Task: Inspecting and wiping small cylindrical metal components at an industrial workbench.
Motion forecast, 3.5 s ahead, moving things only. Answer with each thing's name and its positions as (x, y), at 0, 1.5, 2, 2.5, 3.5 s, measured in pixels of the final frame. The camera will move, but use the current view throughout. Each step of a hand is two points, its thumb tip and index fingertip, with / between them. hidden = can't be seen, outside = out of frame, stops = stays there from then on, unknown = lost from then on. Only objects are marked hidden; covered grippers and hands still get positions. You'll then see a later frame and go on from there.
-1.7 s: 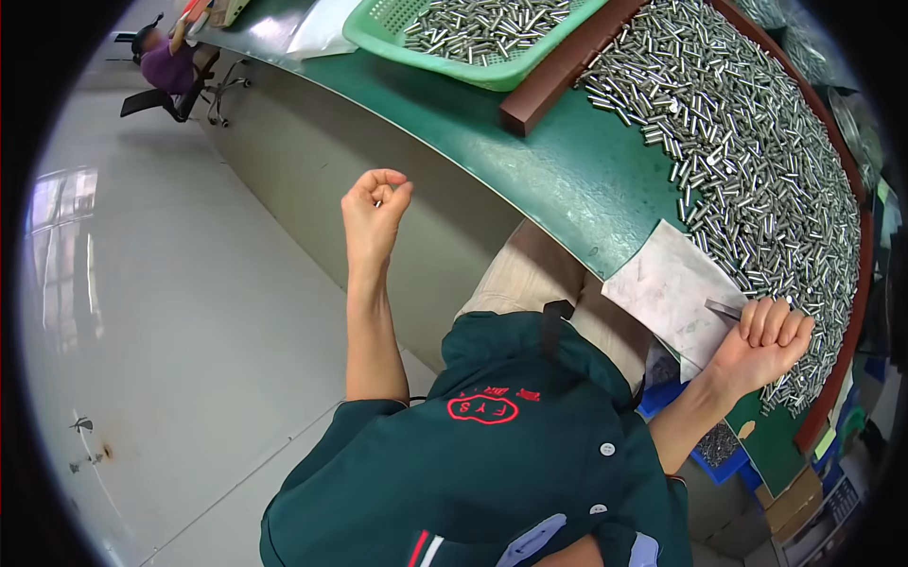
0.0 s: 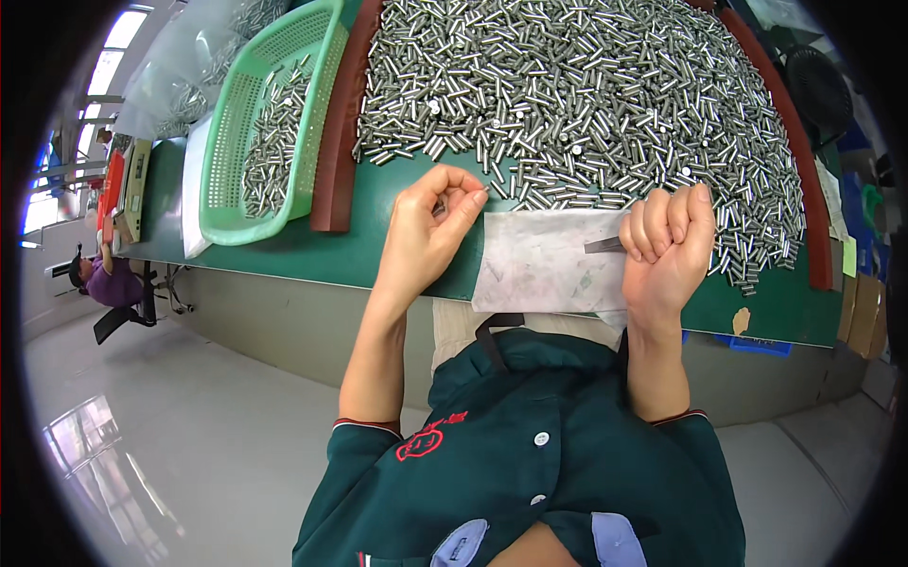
small steel pin: (482, 190) (564, 247) (565, 247) (566, 248) (539, 232)
left hand: (475, 197)/(470, 197) (550, 252)/(543, 254) (550, 253)/(545, 254) (550, 253)/(545, 254) (529, 224)/(548, 216)
right hand: (700, 189)/(678, 238) (686, 182)/(663, 235) (679, 179)/(655, 237) (638, 183)/(621, 237) (673, 174)/(650, 229)

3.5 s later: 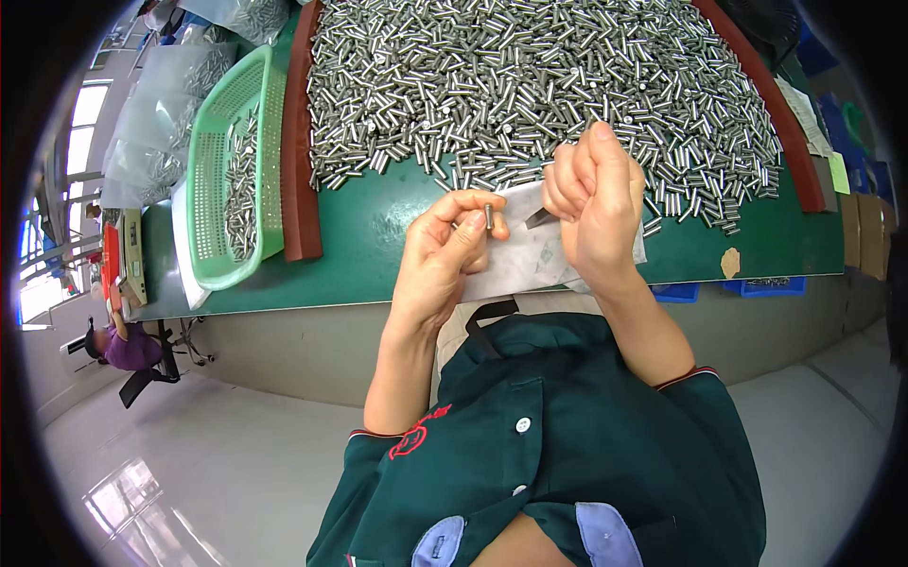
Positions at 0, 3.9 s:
left hand: (476, 212)/(494, 200) (425, 177)/(414, 171)

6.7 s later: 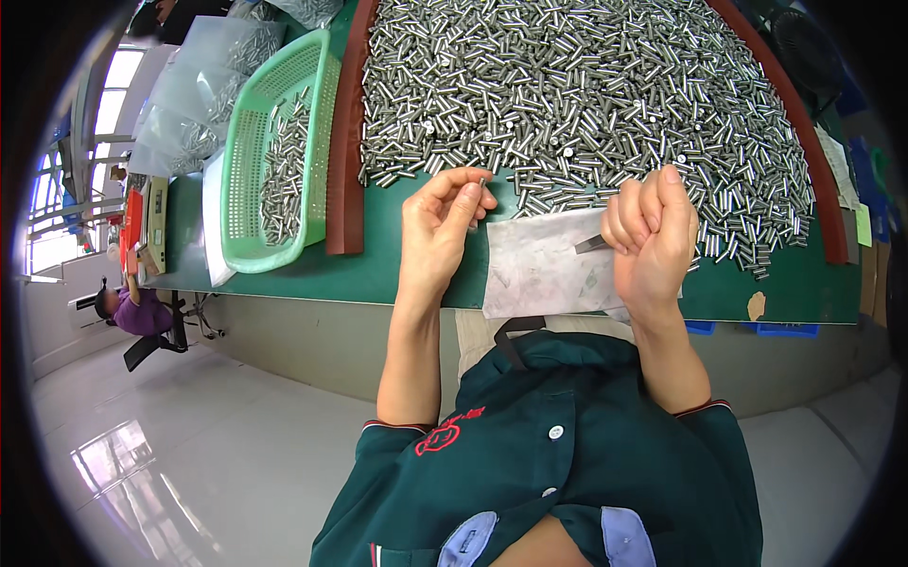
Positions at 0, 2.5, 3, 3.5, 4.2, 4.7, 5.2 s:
left hand: (475, 186)/(484, 180) (502, 204)/(496, 203) (487, 198)/(493, 195) (501, 199)/(502, 188) (477, 189)/(481, 185) (470, 186)/(482, 177) (482, 194)/(486, 187)

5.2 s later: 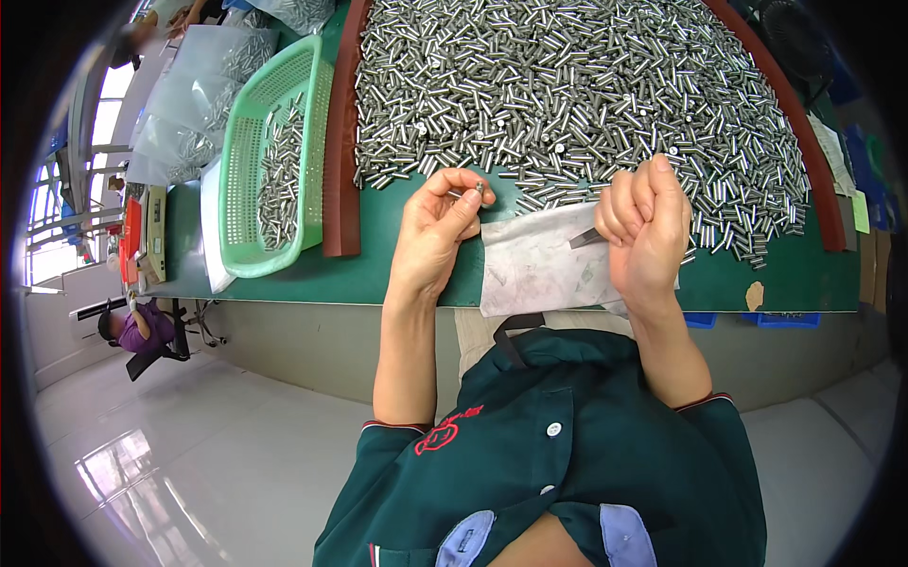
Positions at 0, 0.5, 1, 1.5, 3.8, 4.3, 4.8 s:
small steel pin: (480, 189) (553, 246) (556, 246) (556, 247) hidden hidden hidden
small steel pin: hidden hidden hidden hidden (509, 188) (448, 181) hidden
left hand: (475, 192)/(478, 184) (553, 251)/(543, 247) (550, 253)/(540, 253) (551, 252)/(541, 255) (504, 191)/(502, 189) (423, 174)/(454, 172) (493, 193)/(491, 185)

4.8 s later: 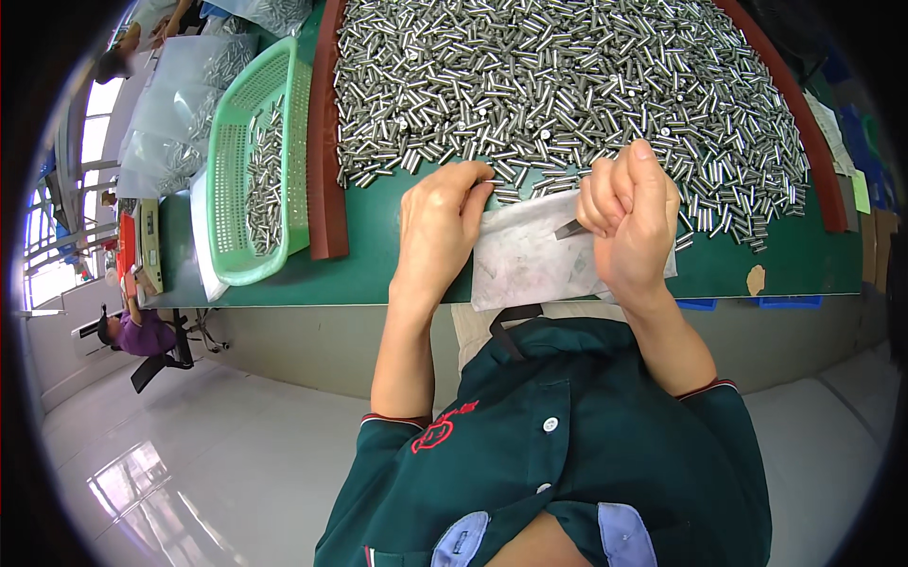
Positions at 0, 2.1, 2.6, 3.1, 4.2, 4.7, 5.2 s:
small steel pin: hidden hidden hidden (462, 179) (554, 235) stops
left hand: (481, 186)/(479, 177) (486, 180)/(479, 168) (455, 187)/(455, 179) (451, 186)/(450, 176) (541, 243)/(539, 238) stops

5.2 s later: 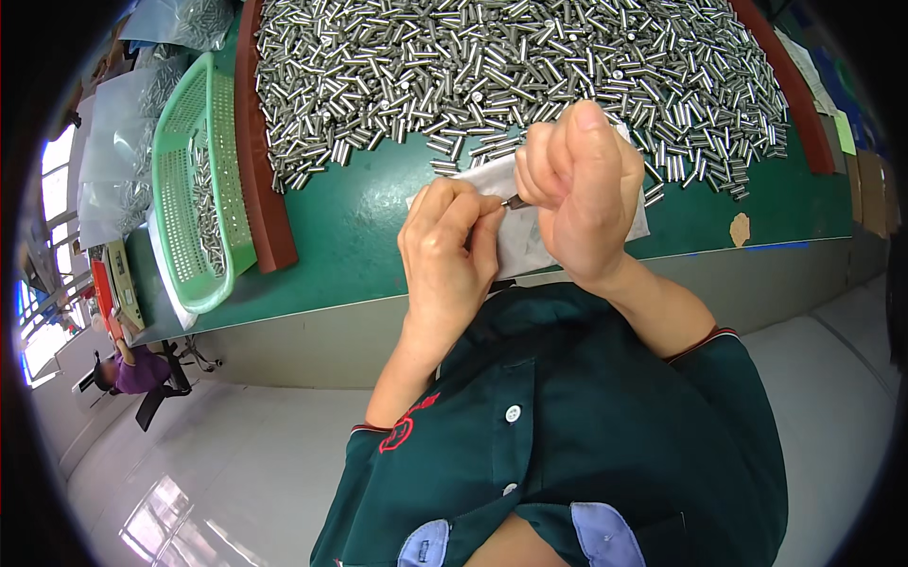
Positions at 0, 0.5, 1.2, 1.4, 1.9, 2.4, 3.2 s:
small steel pin: (502, 204) (448, 195) hidden hidden hidden hidden hidden
left hand: (488, 212)/(484, 212) (436, 199)/(437, 186) (423, 170)/(422, 164) (418, 170)/(416, 159) (417, 183)/(407, 173) (415, 168)/(408, 167) (420, 173)/(417, 171)
right hand: (587, 104)/(570, 176) (566, 95)/(566, 167) (572, 94)/(574, 170) stops

